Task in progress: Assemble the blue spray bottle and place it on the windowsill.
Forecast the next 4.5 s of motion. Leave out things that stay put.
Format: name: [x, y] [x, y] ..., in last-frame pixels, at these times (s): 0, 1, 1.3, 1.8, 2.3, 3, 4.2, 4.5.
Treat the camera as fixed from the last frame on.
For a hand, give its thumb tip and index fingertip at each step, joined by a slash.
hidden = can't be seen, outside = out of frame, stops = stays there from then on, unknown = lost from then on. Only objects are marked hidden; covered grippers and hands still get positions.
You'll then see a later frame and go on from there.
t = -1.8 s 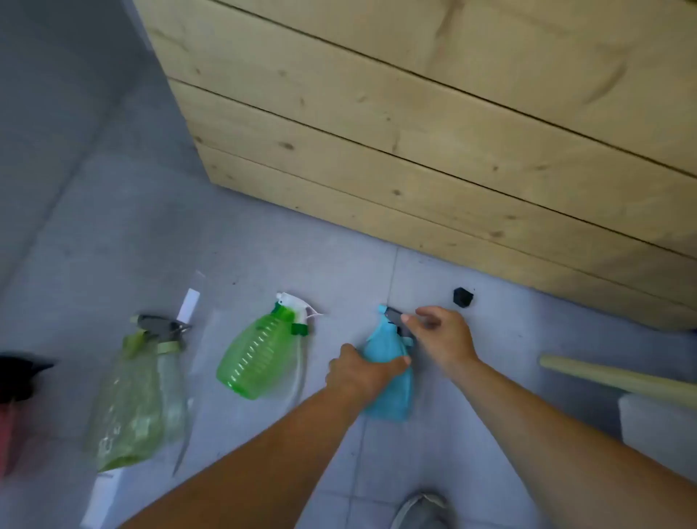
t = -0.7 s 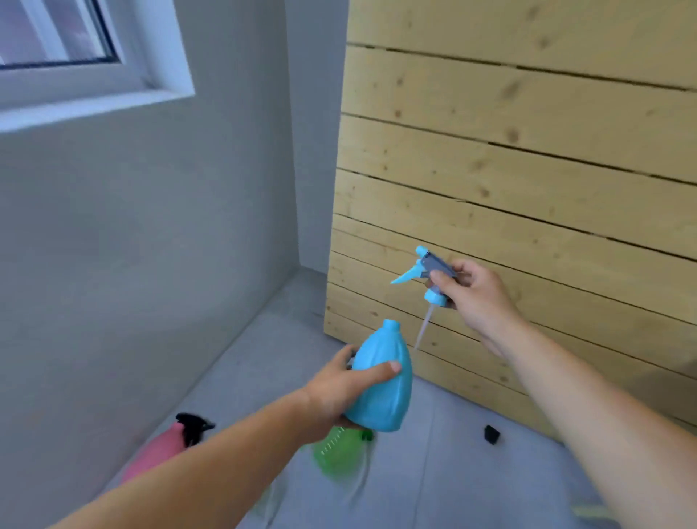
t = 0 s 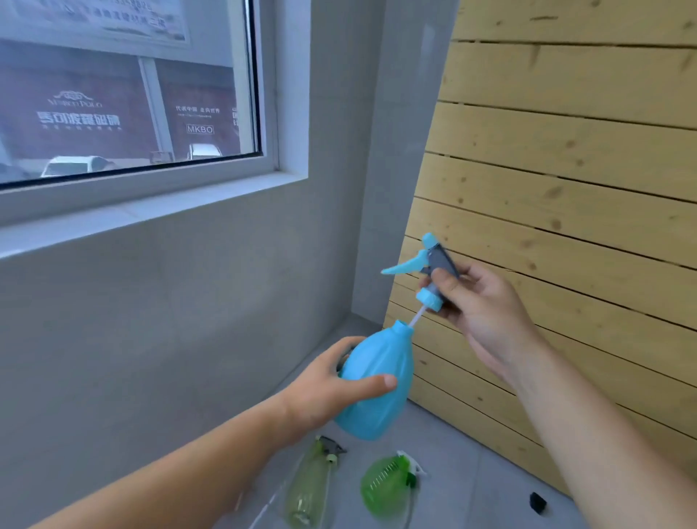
blue bottle body: [377, 382] [389, 385] [396, 384] [402, 390] [403, 403] [401, 406] [404, 391] [398, 383]
blue and gray spray head: [435, 263] [424, 303] [424, 305] [415, 303] [407, 312] [402, 313] [418, 295] [412, 288]
left hand: [396, 382]/[383, 349] [398, 388]/[394, 350] [420, 389]/[398, 368] [424, 371]/[401, 373] [429, 380]/[420, 379] [428, 400]/[412, 379] [413, 370]/[412, 368] [408, 361]/[405, 359]
right hand: [438, 272]/[431, 268] [413, 328]/[408, 319] [415, 320]/[409, 326] [409, 323]/[398, 329] [403, 330]/[395, 341] [402, 334]/[393, 339] [421, 321]/[407, 321] [417, 314]/[402, 316]

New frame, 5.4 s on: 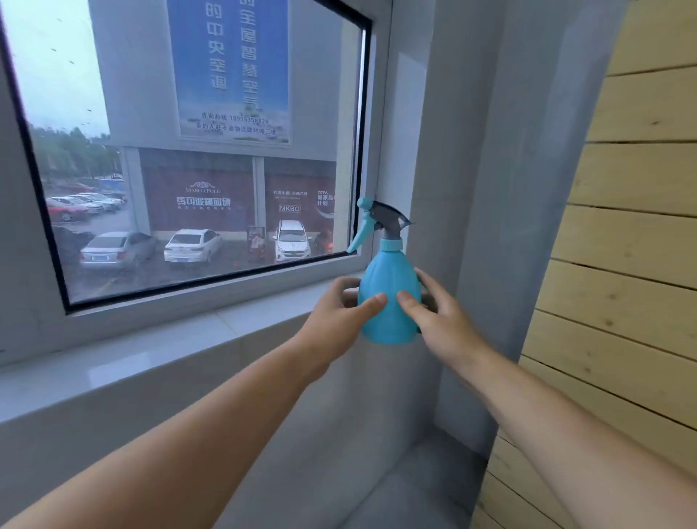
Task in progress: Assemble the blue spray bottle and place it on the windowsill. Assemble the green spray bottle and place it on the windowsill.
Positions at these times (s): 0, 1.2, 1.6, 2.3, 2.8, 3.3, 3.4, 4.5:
blue bottle body: [390, 297] [356, 256] stops
blue and gray spray head: [383, 219] [352, 202] stops
left hand: [381, 296]/[368, 285] [354, 254]/[347, 255] [347, 259]/[326, 256] outside outside outside outside outside
right hand: [395, 291]/[405, 269] [360, 252]/[370, 238] [381, 265]/[394, 250] outside outside outside outside outside

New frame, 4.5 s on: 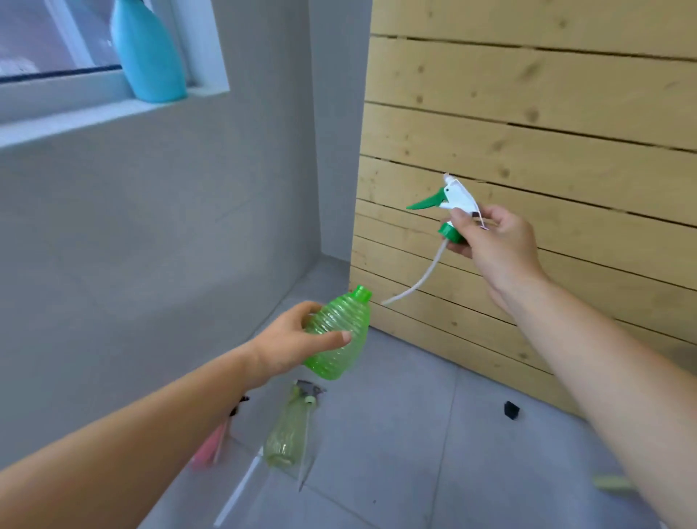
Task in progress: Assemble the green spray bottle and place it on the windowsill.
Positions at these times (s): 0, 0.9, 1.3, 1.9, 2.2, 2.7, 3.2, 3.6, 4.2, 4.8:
green ribbed bottle body: [339, 333] [332, 352] [344, 349] [351, 342] [354, 346] [356, 344] [352, 340] [347, 322] [182, 157] [55, 59]
white and green spray head: [455, 202] [396, 249] [406, 245] [412, 241] [415, 248] [409, 245] [398, 243] [392, 235] [130, 20] outside
left hand: [352, 341]/[337, 321] [339, 342]/[348, 322] [344, 326]/[366, 320] [353, 321]/[365, 313] [357, 326]/[369, 315] [361, 324]/[370, 314] [363, 328]/[360, 312] [357, 304]/[349, 293] [170, 165]/[166, 142] [48, 53]/[32, 44]
right hand: [454, 210]/[459, 211] [390, 268]/[379, 259] [389, 280]/[379, 265] [386, 267]/[390, 267] [383, 272]/[389, 275] [391, 276]/[387, 254] [384, 272]/[380, 267] [381, 258]/[371, 261] [170, 156]/[196, 104] [56, 49]/[70, 32]

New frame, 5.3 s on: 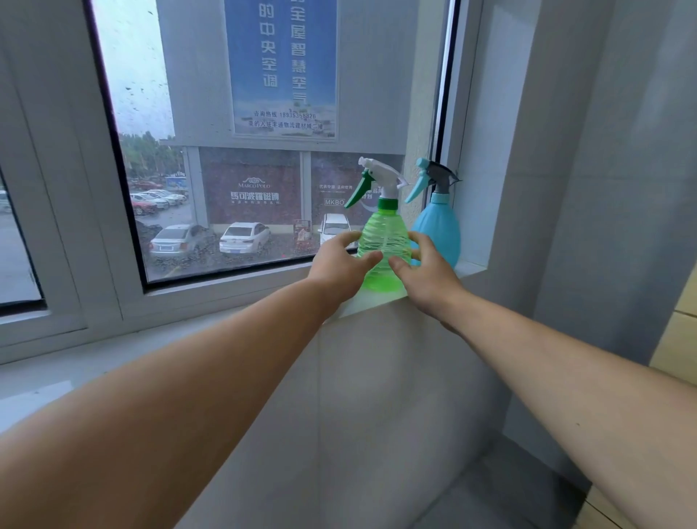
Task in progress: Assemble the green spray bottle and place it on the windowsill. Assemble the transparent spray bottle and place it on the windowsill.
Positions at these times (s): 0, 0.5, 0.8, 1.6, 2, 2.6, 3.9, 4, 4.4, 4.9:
left hand: [382, 253]/[365, 235] [382, 243]/[347, 226] [467, 352]/[448, 348] outside outside outside outside outside outside outside
right hand: [392, 254]/[402, 233] [432, 262]/[449, 243] [515, 385]/[519, 378] outside outside outside outside outside outside outside

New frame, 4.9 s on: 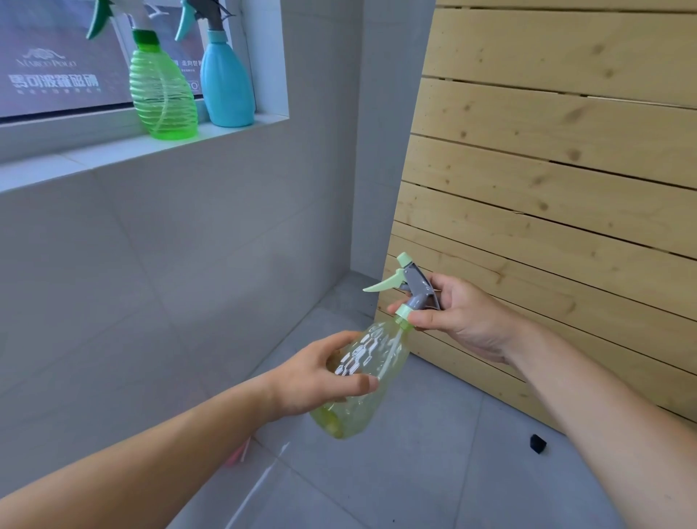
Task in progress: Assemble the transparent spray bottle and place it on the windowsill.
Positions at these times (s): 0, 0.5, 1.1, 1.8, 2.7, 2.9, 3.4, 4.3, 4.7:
transparent yellowish bottle body: [363, 377] [363, 376] [364, 376] [362, 374] [366, 365] [366, 361] [348, 326] [42, 78] [37, 79]
pale green and gray spray head: [415, 282] [415, 276] [414, 278] [412, 278] [395, 256] [395, 252] [359, 219] outside outside
left hand: [375, 381]/[380, 349] [378, 378]/[382, 342] [379, 377]/[382, 342] [382, 375]/[382, 339] [384, 359]/[385, 356] [388, 359]/[375, 349] [371, 317]/[359, 313] [22, 55]/[33, 67] [31, 73]/[29, 74]
right hand: [403, 317]/[396, 290] [396, 298]/[393, 290] [389, 295]/[394, 291] [388, 297]/[394, 294] [391, 283]/[378, 282] [390, 280]/[379, 280] [380, 269]/[371, 266] [60, 83]/[73, 35] [62, 91]/[68, 51]

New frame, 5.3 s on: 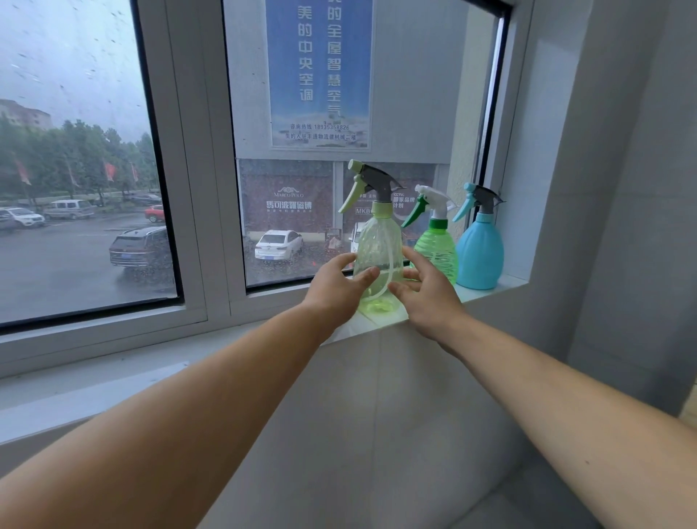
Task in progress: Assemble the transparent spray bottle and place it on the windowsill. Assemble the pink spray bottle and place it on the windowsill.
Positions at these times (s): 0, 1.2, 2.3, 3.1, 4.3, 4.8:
transparent yellowish bottle body: [379, 263] hidden hidden [411, 282] stops
pale green and gray spray head: [374, 182] hidden hidden [412, 206] stops
left hand: [381, 268]/[360, 255] outside outside outside outside outside
right hand: [388, 283]/[400, 245] outside outside outside outside outside

